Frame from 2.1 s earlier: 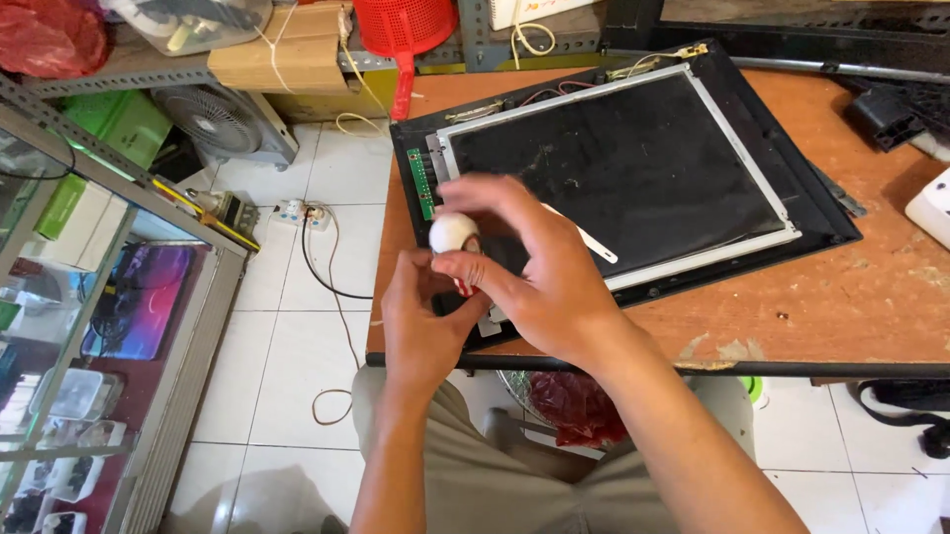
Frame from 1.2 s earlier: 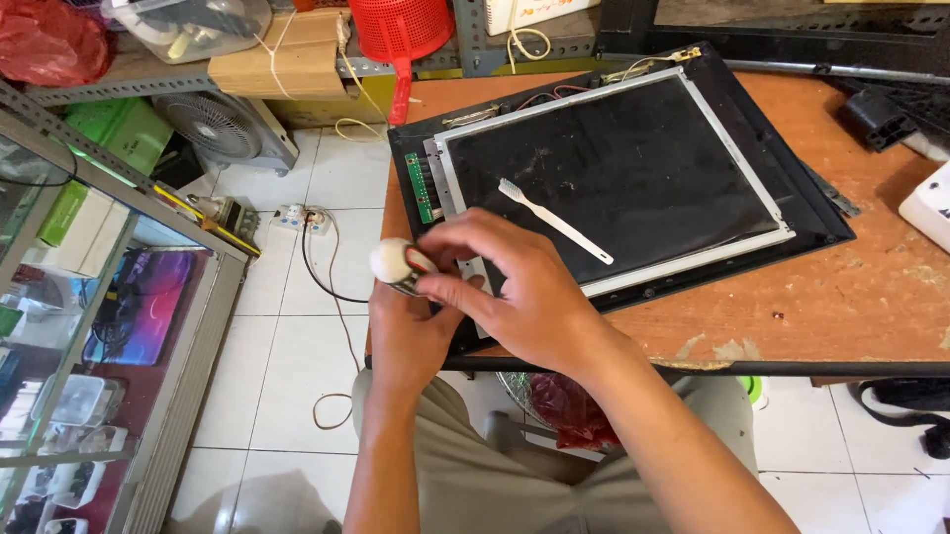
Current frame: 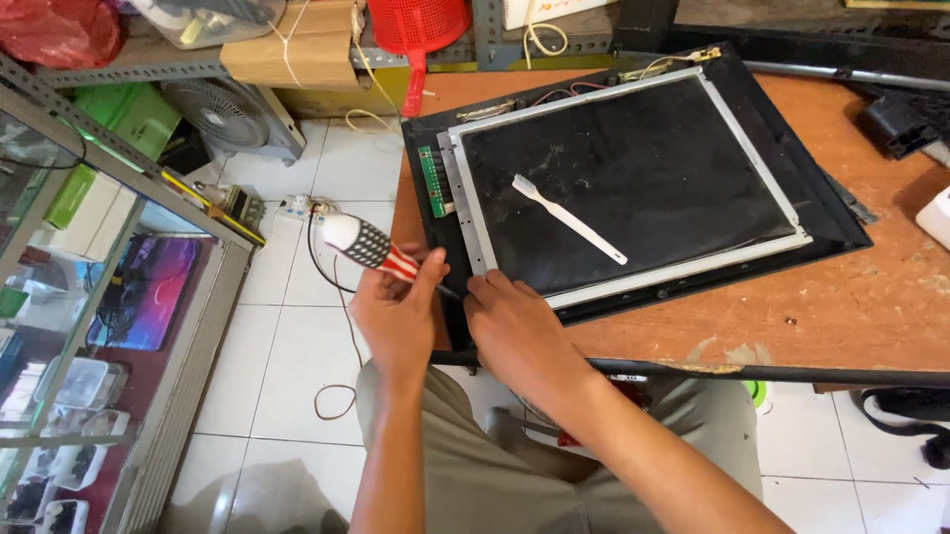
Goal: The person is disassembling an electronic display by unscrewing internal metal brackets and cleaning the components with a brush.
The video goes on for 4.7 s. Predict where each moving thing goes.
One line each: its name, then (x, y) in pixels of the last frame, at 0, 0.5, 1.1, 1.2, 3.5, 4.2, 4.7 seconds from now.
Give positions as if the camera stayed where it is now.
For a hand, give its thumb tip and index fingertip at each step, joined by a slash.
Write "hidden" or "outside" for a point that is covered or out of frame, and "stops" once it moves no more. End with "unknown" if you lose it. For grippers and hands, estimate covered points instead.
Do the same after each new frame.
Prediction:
American flag pattern screwdriver: (389, 258) (360, 270) (348, 277) (351, 275) (397, 199) (395, 205) (373, 206)
white toothbrush: (570, 221) (570, 221) (570, 221) (570, 221) hidden (885, 156) (872, 212)
LCD panel in black housing: (626, 187) (626, 187) (626, 187) (626, 187) (608, 200) (611, 204) (594, 212)
white plastic screw tub: (938, 220) (938, 220) (938, 220) (938, 220) outside (835, 125) (855, 134)
left hand: (444, 252)/(420, 247) (399, 252)/(393, 251) (389, 258)/(382, 254) (395, 259)/(388, 255) (426, 211)/(414, 218) (426, 219)/(410, 227) (414, 214)/(397, 224)
right hand: (474, 319)/(477, 324) (483, 332)/(487, 317) (472, 301)/(476, 298) (535, 293)/(524, 278) outside (862, 147)/(866, 149) (841, 224)/(848, 214)

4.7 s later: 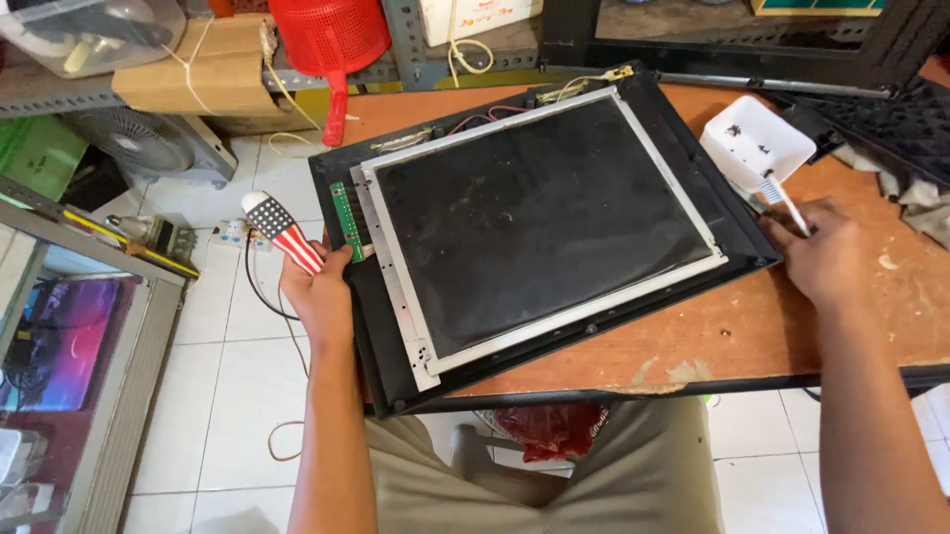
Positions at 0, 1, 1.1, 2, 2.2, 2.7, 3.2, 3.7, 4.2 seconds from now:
American flag pattern screwdriver: (297, 246) (300, 244) (300, 244) (300, 244) (305, 243) (313, 245) (280, 256) (235, 132) (330, 70)
white toothbrush: (793, 212) (778, 223) (780, 217) (781, 222) (822, 212) (574, 287) (560, 299) (556, 294) (539, 261)
left hand: (345, 249)/(326, 264) (347, 251)/(329, 268) (349, 251)/(330, 267) (346, 249)/(329, 266) (346, 250)/(328, 267) (354, 254)/(340, 265) (304, 246)/(322, 252) (258, 142)/(272, 136) (341, 88)/(355, 71)
right hand: (767, 223)/(773, 213) (767, 217)/(780, 226) (766, 213)/(783, 235) (768, 218)/(787, 232) (799, 207)/(812, 212) (566, 298)/(580, 272) (558, 294)/(563, 289) (554, 294)/(566, 290) (560, 277)/(568, 262)

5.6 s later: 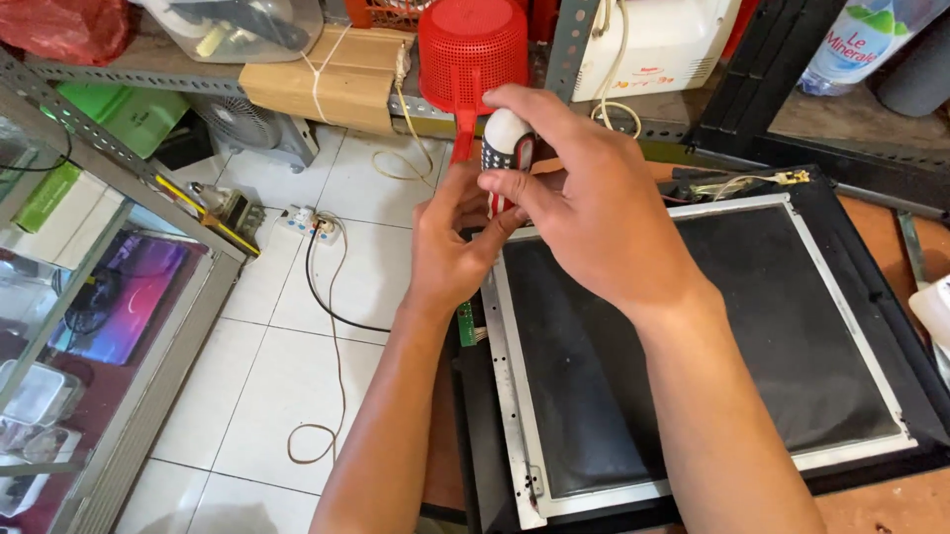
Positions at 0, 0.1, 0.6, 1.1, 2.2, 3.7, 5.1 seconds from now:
American flag pattern screwdriver: (502, 171) (502, 170) (493, 164) (494, 170) (475, 172) (495, 194) (495, 174)
left hand: (521, 208)/(499, 190) (521, 208)/(501, 180) (507, 204)/(507, 190) (511, 205)/(495, 189) (486, 207)/(485, 179) (523, 209)/(494, 190) (497, 207)/(502, 179)
right hand: (490, 175)/(481, 102) (491, 174)/(483, 105) (490, 162)/(489, 68) (469, 130)/(484, 99) (451, 131)/(442, 109) (443, 157)/(453, 144) (502, 133)/(490, 88)

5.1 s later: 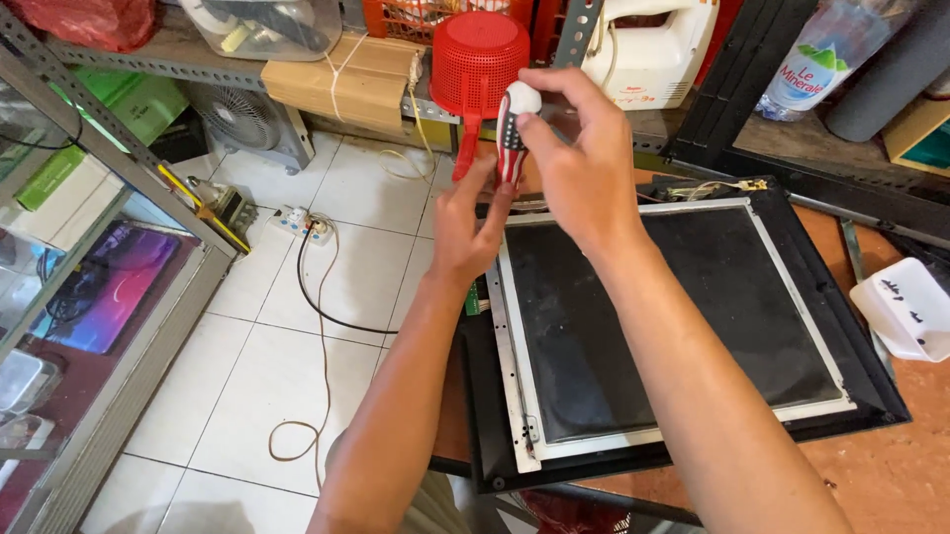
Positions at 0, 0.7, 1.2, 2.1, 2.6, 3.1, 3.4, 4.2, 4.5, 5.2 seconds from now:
American flag pattern screwdriver: (511, 153) (511, 156) (508, 153) (479, 156) (447, 143) (458, 145) (456, 145) (452, 151) (473, 158) (461, 174)
left hand: (509, 184)/(513, 162) (517, 191)/(502, 152) (506, 185)/(508, 153) (505, 173)/(481, 154) (468, 161)/(445, 154) (476, 164)/(449, 155) (475, 164)/(448, 153) (481, 160)/(468, 154) (492, 167)/(492, 184) (485, 185)/(481, 194)
right hand: (523, 114)/(515, 77) (522, 118)/(515, 86) (518, 118)/(502, 81) (539, 171)/(537, 144) (492, 237)/(498, 240) (496, 241)/(503, 240) (487, 245)/(498, 209) (494, 246)/(500, 219) (536, 228)/(522, 210) (498, 258)/(505, 216)

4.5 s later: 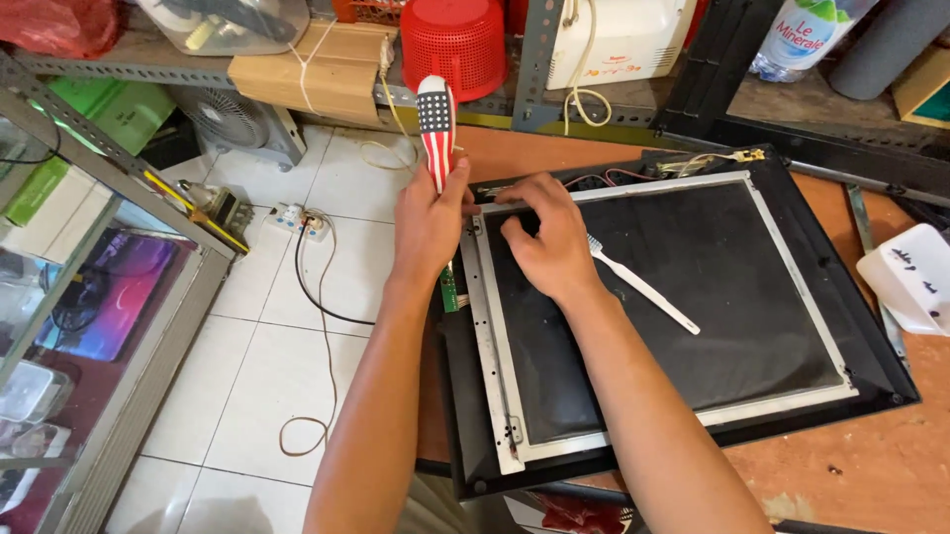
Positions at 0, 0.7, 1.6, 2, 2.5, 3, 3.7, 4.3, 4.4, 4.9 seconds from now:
American flag pattern screwdriver: (438, 148) (429, 166) (438, 171) (440, 172) (447, 179) (449, 177) (444, 178) (447, 170) (445, 171) (413, 164)
left hand: (459, 157)/(462, 175) (453, 176)/(453, 185) (480, 206)/(466, 200) (477, 211)/(458, 205) (482, 224)/(462, 217) (476, 225)/(465, 214) (470, 222)/(462, 215) (471, 190)/(467, 199) (472, 189)/(463, 199) (435, 179)/(430, 186)
right hand: (512, 218)/(496, 200) (476, 252)/(481, 207) (467, 253)/(477, 198) (468, 260)/(497, 202) (472, 255)/(497, 210) (485, 230)/(489, 230) (478, 237)/(483, 229) (930, 244)/(925, 238) outside/(948, 272) (795, 233)/(790, 199)

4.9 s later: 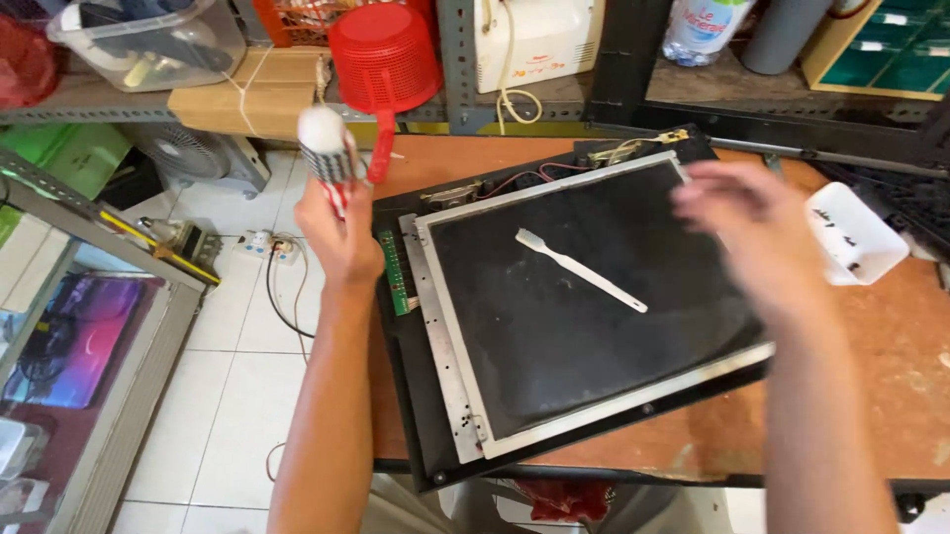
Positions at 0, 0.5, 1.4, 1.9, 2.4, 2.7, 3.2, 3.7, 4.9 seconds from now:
American flag pattern screwdriver: (335, 175) (379, 158) (396, 164) (399, 161) (402, 163) (405, 161) (402, 164) (403, 160) (396, 154)
left hand: (356, 187)/(357, 195) (388, 185)/(394, 184) (386, 221)/(413, 207) (391, 218)/(413, 208) (394, 220)/(414, 209) (392, 223)/(414, 210) (392, 221)/(415, 209) (392, 222)/(413, 211) (410, 205)/(407, 214)
right hand: (696, 202)/(689, 171) (369, 169)/(354, 99) (390, 155)/(400, 85) (390, 158)/(404, 90) (392, 160)/(407, 95) (396, 159)/(413, 93) (393, 161)/(410, 96) (394, 158)/(416, 94) (370, 152)/(382, 86)

